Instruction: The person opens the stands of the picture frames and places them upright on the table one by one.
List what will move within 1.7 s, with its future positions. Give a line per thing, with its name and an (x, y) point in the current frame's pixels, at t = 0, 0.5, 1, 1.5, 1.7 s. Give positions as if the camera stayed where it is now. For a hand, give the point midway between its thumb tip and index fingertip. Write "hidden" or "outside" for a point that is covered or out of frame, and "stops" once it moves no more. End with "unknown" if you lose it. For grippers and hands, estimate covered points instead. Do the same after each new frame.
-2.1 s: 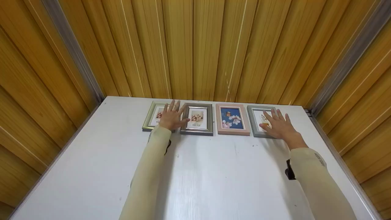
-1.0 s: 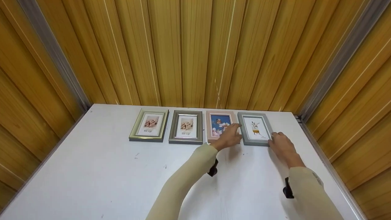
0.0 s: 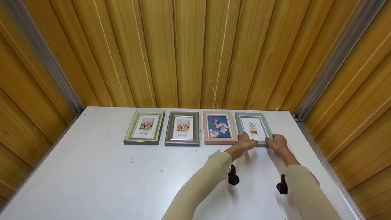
blue-gray picture frame with potted plant print: (253, 128) (256, 132) (257, 127) (246, 121) (237, 121)
left hand: (253, 139) (254, 138) (254, 134) (232, 127) (226, 127)
right hand: (273, 141) (277, 142) (278, 139) (268, 133) (259, 132)

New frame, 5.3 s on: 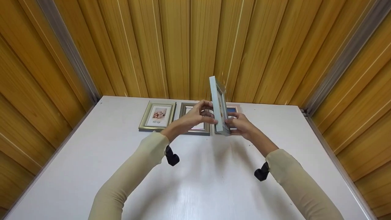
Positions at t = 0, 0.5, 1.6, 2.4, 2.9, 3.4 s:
blue-gray picture frame with potted plant print: (220, 106) (223, 105) (226, 107) (228, 109) (225, 108) (222, 109)
left hand: (218, 116) (223, 115) (219, 116) (213, 114) (213, 109) (215, 109)

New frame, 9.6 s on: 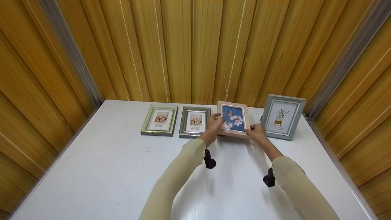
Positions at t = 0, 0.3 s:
left hand: (226, 119) (218, 117)

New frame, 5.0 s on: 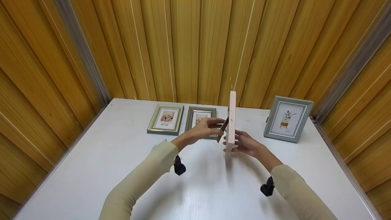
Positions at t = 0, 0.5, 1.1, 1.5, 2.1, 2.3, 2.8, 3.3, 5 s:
pink picture frame with blue floral print: (232, 122) (233, 123) (231, 123) (230, 123) (229, 122) (228, 122) (227, 120) (228, 118) (243, 111)
left hand: (228, 129) (222, 126) (222, 124) (229, 119) (229, 119) (227, 120) (219, 119) (216, 117) (232, 114)
right hand: (232, 137) (231, 135) (228, 137) (230, 138) (234, 135) (235, 135) (242, 132) (246, 128) (260, 120)

